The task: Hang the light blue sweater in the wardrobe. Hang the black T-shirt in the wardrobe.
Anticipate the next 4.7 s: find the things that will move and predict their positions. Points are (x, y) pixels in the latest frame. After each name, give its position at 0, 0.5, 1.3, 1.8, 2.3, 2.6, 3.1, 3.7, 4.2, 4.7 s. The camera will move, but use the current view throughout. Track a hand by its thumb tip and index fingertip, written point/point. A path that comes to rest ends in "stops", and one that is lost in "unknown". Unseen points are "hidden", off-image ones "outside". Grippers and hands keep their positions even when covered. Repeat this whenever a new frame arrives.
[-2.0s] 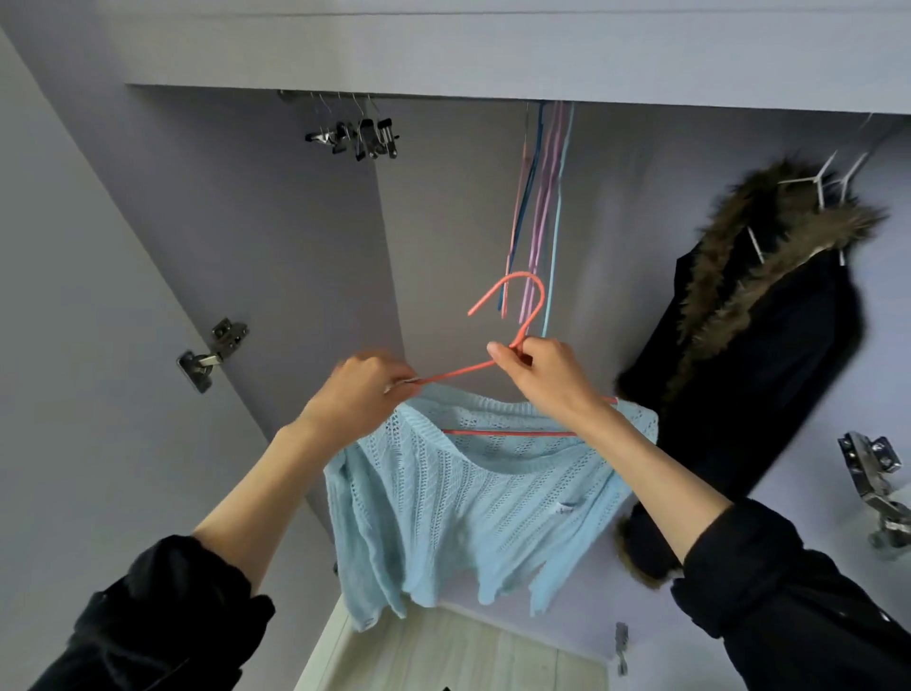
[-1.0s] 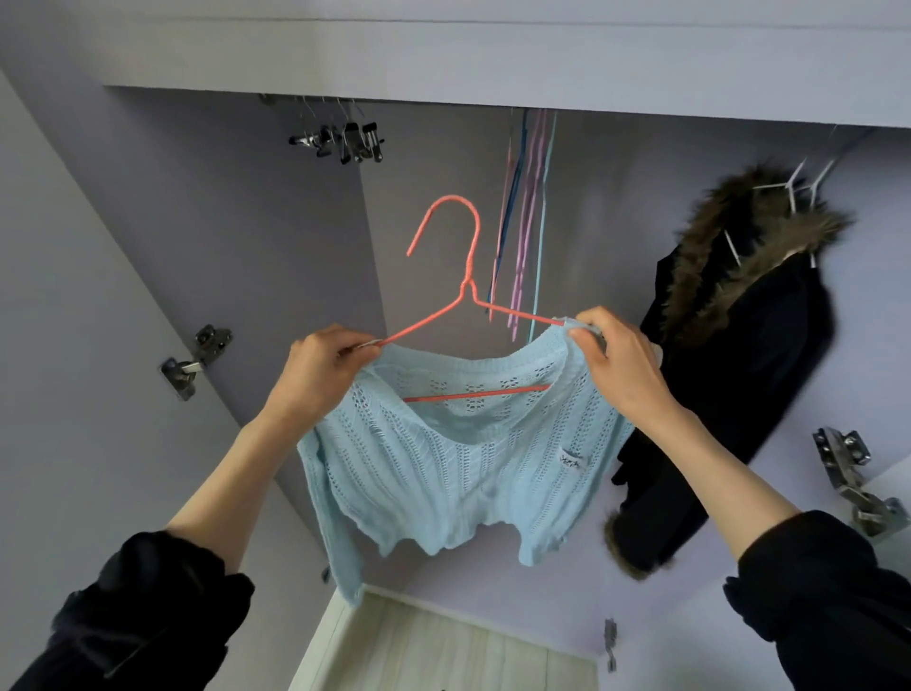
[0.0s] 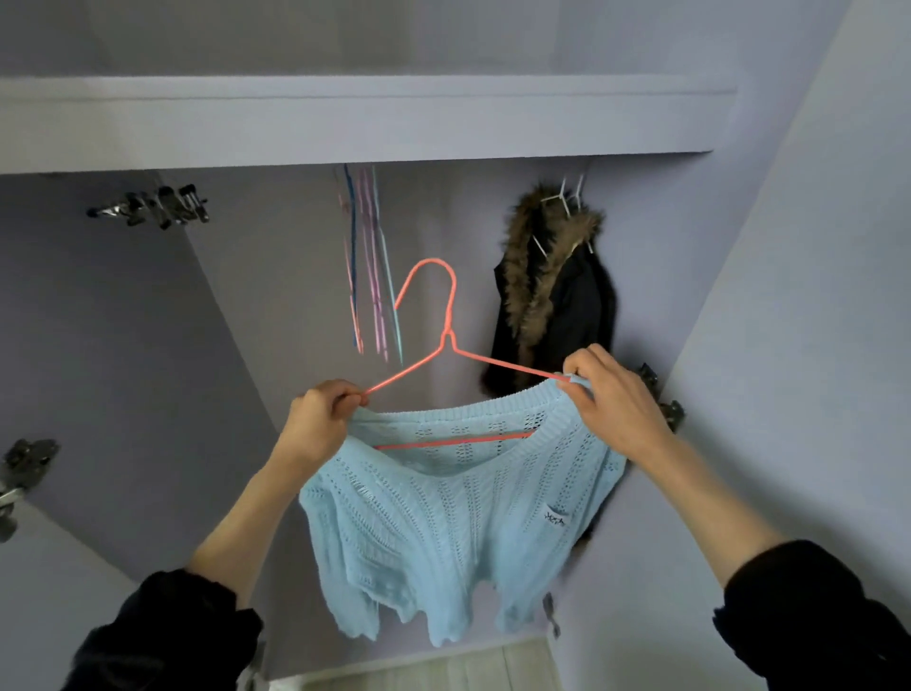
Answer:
light blue knit sweater: (458, 520) (513, 521) (521, 399) (502, 370) (527, 381) (525, 402) (525, 402) hidden hidden hidden
coral orange hanger: (448, 363) (515, 362) (542, 223) (527, 213) (558, 217) (567, 201) hidden hidden hidden hidden
left hand: (350, 396)/(363, 401) (412, 386)/(424, 386) (432, 248)/(474, 159) (407, 238)/(459, 149) (403, 242)/(454, 150) (407, 308)/(417, 252) outside unknown
right hand: (558, 376)/(572, 378) (628, 397)/(642, 402) (580, 277)/(583, 281) (544, 252)/(559, 248) (566, 264)/(587, 251) (507, 289)/(515, 264) outside unknown

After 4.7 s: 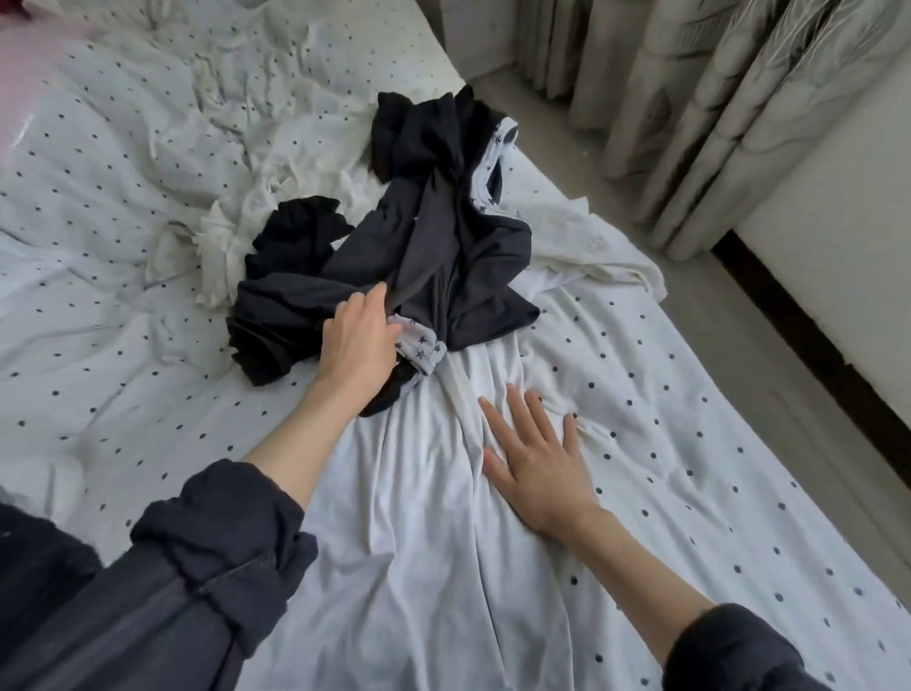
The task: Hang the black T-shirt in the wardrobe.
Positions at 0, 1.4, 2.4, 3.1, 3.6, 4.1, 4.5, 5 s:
black T-shirt with small logo: (356, 285) outside (481, 568) (501, 598) (508, 627) hidden hidden hidden
left hand: (393, 317)/(380, 285) (443, 628)/(407, 513) (491, 502)/(511, 442) outside/(563, 687) (589, 527)/(614, 509) unknown
right hand: (488, 451)/(483, 393) outside (622, 439)/(648, 411) outside (738, 653)/(740, 604) unknown

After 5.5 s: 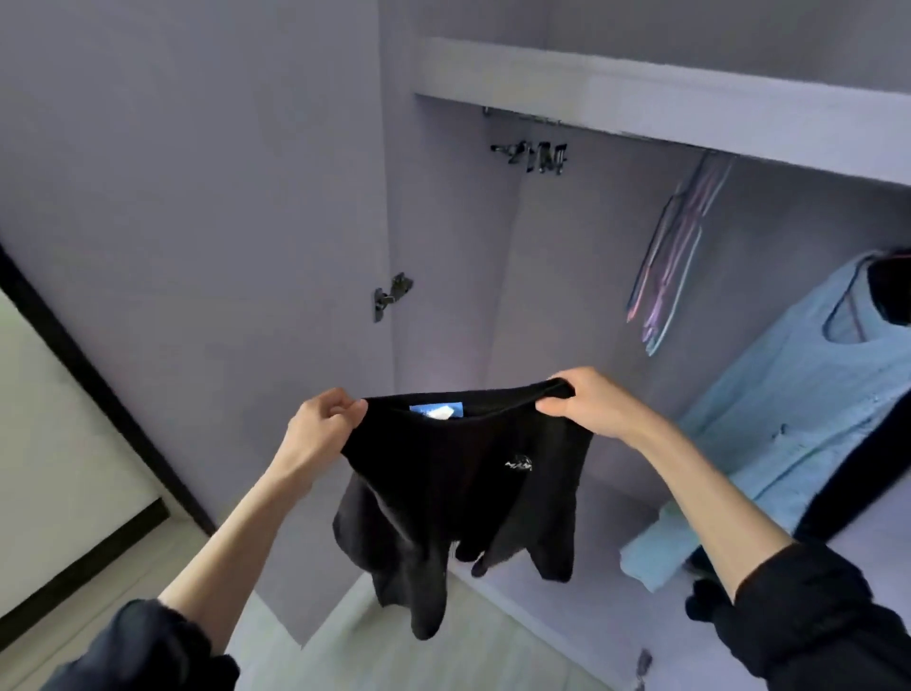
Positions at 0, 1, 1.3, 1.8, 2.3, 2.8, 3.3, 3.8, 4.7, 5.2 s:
black T-shirt with small logo: (463, 484) (531, 427) (543, 454) (549, 458) (533, 396) (553, 392) (558, 420) (549, 415) (567, 449) (541, 451)
light blue hanger: (686, 264) (686, 264) (686, 264) (686, 264) (684, 265) (737, 278) (808, 277) (779, 298) (752, 435) (731, 467)
left hand: (362, 403)/(351, 425) (460, 376)/(455, 377) (493, 421)/(495, 412) (519, 367)/(518, 374) (557, 329)/(563, 334) (555, 319)/(559, 324) (566, 340)/(568, 344) (564, 341)/(568, 343) (568, 369)/(574, 372) (561, 375)/(566, 381)
right hand: (536, 405)/(536, 408) (614, 374)/(611, 378) (647, 411)/(636, 413) (673, 366)/(661, 368) (663, 282)/(663, 283) (748, 296)/(736, 279) (809, 296)/(804, 283) (794, 309)/(786, 296) (801, 413)/(763, 416) (806, 487)/(768, 493)

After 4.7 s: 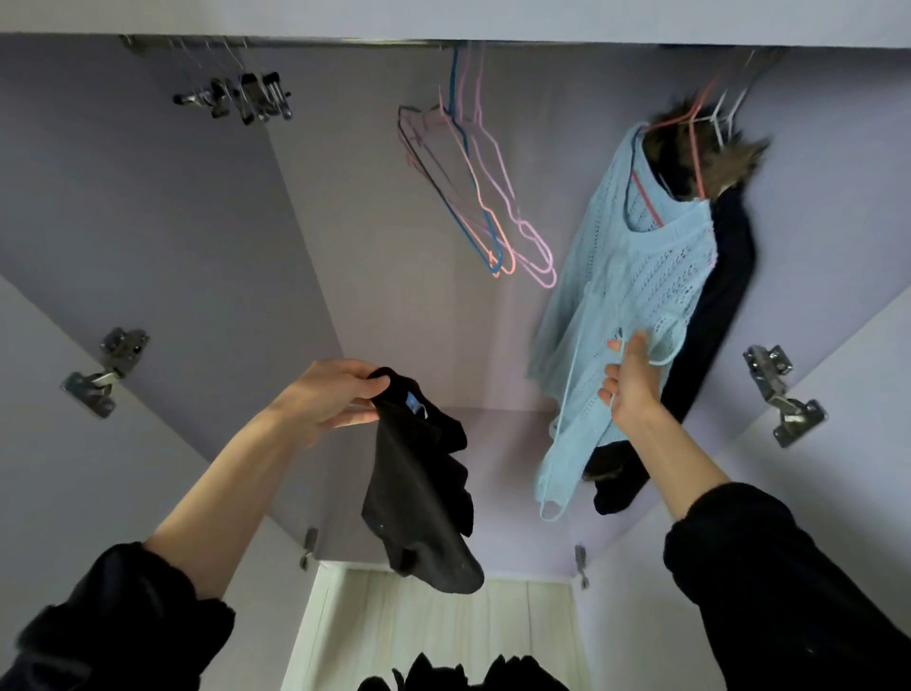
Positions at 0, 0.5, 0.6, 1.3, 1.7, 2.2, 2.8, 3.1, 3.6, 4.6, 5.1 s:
black T-shirt with small logo: (420, 484) (395, 499) (395, 509) (414, 534) (416, 529) (389, 501) (390, 494) (400, 462) (413, 463) (372, 475) (369, 446)
light blue hanger: (598, 363) (591, 406) (588, 412) (571, 370) (505, 356) (507, 296) (454, 338) (459, 353) (410, 356) (376, 322) (335, 297)
left hand: (387, 384)/(395, 384) (384, 391)/(391, 397) (382, 402)/(389, 409) (386, 427)/(390, 440) (396, 419)/(401, 424) (365, 380)/(371, 390) (276, 373)/(288, 380) (268, 344)/(277, 348) (298, 371)/(309, 380) (239, 390)/(260, 367) (211, 355)/(217, 342)
right hand: (632, 325)/(601, 340) (657, 398)/(628, 420) (649, 407)/(627, 432) (634, 378)/(631, 422) (564, 361)/(568, 401) (532, 324)/(536, 373) (530, 315)/(533, 343) (510, 313)/(514, 362) (421, 341)/(432, 362) (442, 327)/(428, 301) (498, 307)/(495, 293)

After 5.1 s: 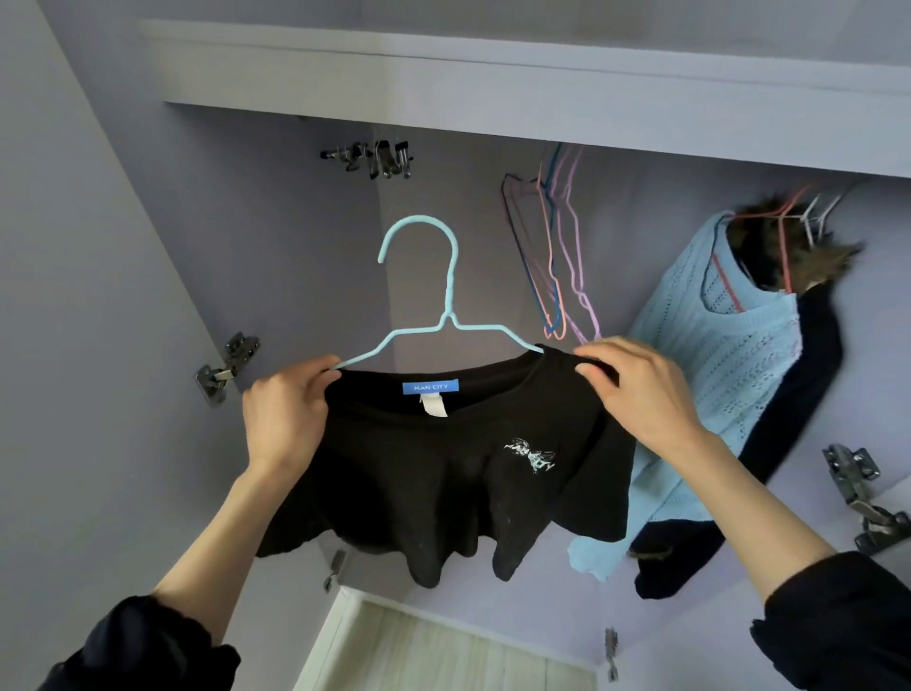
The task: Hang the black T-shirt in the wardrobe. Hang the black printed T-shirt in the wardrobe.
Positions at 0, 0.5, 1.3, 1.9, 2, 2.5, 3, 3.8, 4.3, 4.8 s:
black T-shirt with small logo: (448, 470) (517, 514) (707, 522) (641, 359) (645, 355) (687, 386) (724, 405) stops
light blue hanger: (447, 335) (550, 390) (730, 316) (752, 222) (750, 217) (782, 233) (806, 242) hidden hidden hidden
left hand: (326, 366)/(330, 356) (430, 395)/(438, 386) (584, 253)/(662, 171) (586, 234)/(684, 142) (588, 232)/(683, 142) (578, 240)/(673, 147) (458, 443)/(466, 382) unknown
right hand: (577, 364)/(575, 350) (631, 424)/(629, 422) (783, 401)/(791, 371) (719, 272)/(749, 268) (715, 260)/(748, 261) (743, 279)/(791, 288) (565, 415)/(565, 399) unknown

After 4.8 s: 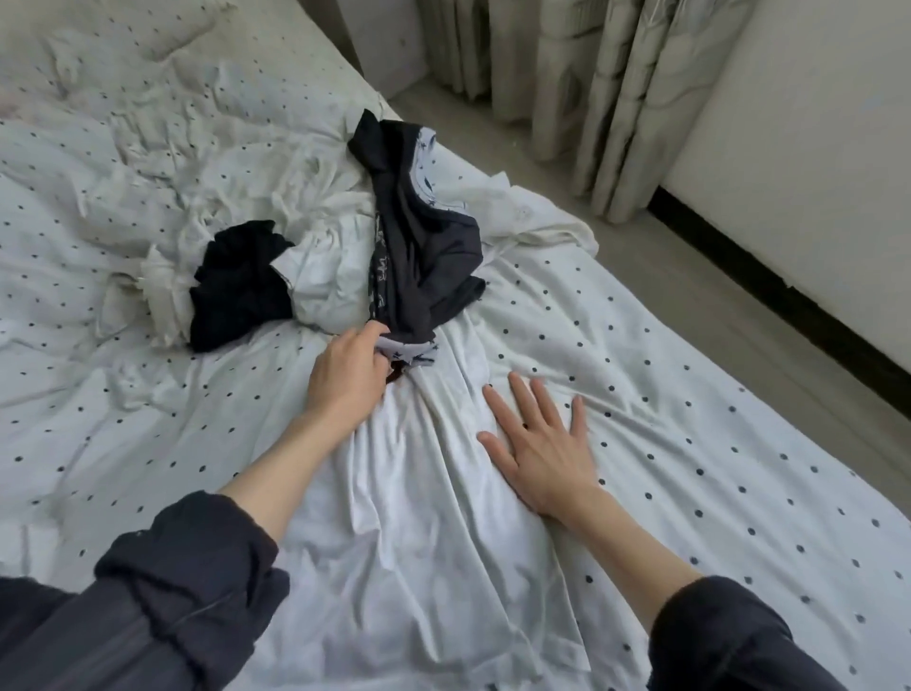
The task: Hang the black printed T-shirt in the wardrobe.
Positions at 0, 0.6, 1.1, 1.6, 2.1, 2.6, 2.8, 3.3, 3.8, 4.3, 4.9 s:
black printed T-shirt with star trim: (416, 242) (465, 498) (505, 588) (518, 628) outside hidden hidden hidden hidden hidden hidden
left hand: (373, 346)/(383, 326) (503, 672)/(546, 664) (471, 530)/(504, 456) (448, 616)/(479, 614) outside unknown
right hand: (488, 432)/(487, 381) (545, 505)/(539, 491) outside (495, 491)/(519, 477) outside unknown

